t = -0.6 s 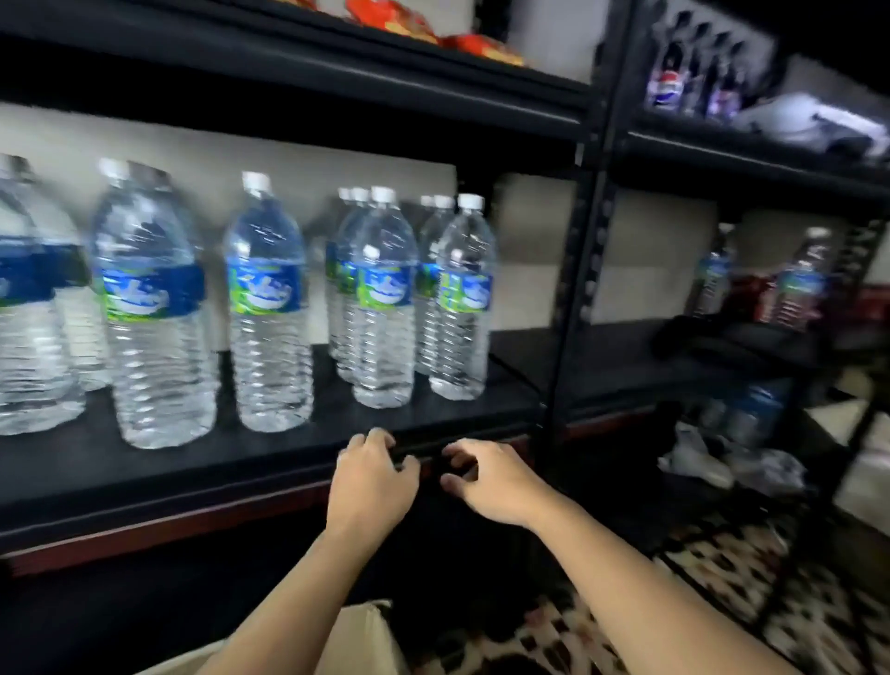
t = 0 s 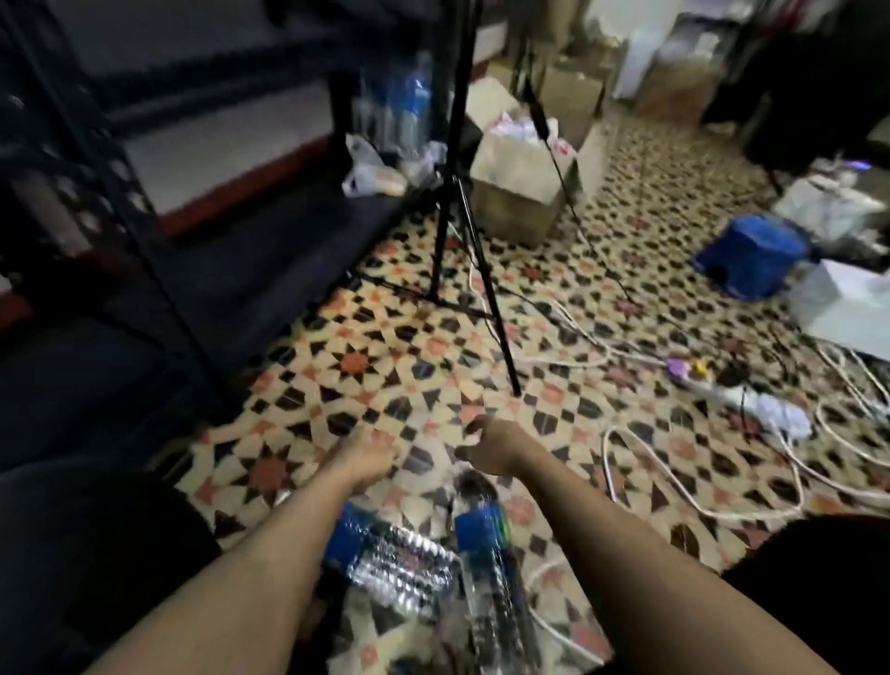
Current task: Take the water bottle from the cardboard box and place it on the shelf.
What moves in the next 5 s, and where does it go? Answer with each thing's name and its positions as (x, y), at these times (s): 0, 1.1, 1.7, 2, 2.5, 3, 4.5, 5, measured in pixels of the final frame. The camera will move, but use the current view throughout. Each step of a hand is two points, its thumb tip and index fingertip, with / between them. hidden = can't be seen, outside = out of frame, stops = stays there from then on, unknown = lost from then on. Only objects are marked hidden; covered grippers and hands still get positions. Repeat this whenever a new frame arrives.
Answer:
clear water bottle with blue label: (375, 554) (360, 528) (376, 523) (381, 523) (380, 521) (381, 416) hidden hidden
clear water bottle with blue label: (491, 573) (453, 506) (439, 512) (438, 511) (442, 511) (446, 411) hidden hidden
left hand: (408, 453)/(381, 451) (386, 532)/(325, 505) (404, 521)/(340, 517) (413, 515)/(338, 515) (410, 524)/(352, 522) (412, 411)/(344, 409) unknown
right hand: (460, 454)/(472, 435) (432, 512)/(480, 493) (403, 526)/(457, 509) (397, 519)/(456, 512) (414, 528)/(440, 520) (411, 419)/(450, 400) unknown

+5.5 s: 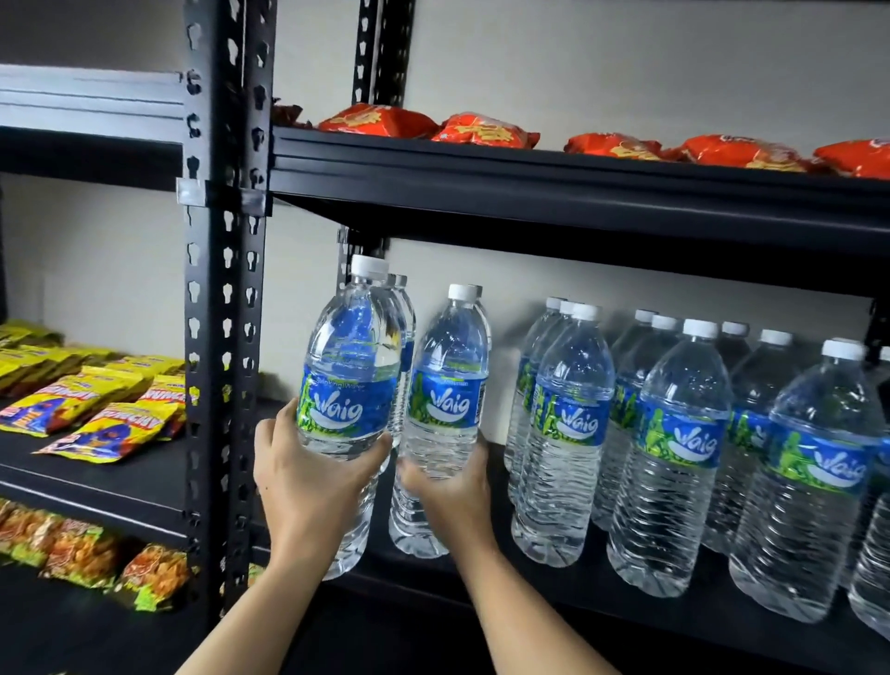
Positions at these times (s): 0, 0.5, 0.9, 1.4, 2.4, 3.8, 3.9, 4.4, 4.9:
clear water bottle with blue label: (345, 425) (355, 426) (354, 419) (349, 404) stops
left hand: (388, 432)/(307, 393) (397, 433)/(318, 397) (395, 427)/(319, 392) (385, 411)/(316, 382) (379, 473)/(338, 438) (365, 495)/(308, 483) (361, 500)/(298, 482) (403, 529)/(370, 534) (449, 559)/(376, 509)
right hand: (400, 463)/(445, 433) (382, 485)/(443, 460) (397, 494)/(429, 475) (400, 516)/(424, 493) (404, 513)/(442, 475) (410, 534)/(446, 488) (424, 536)/(460, 489) (468, 561)/(472, 523) (466, 564)/(469, 526)

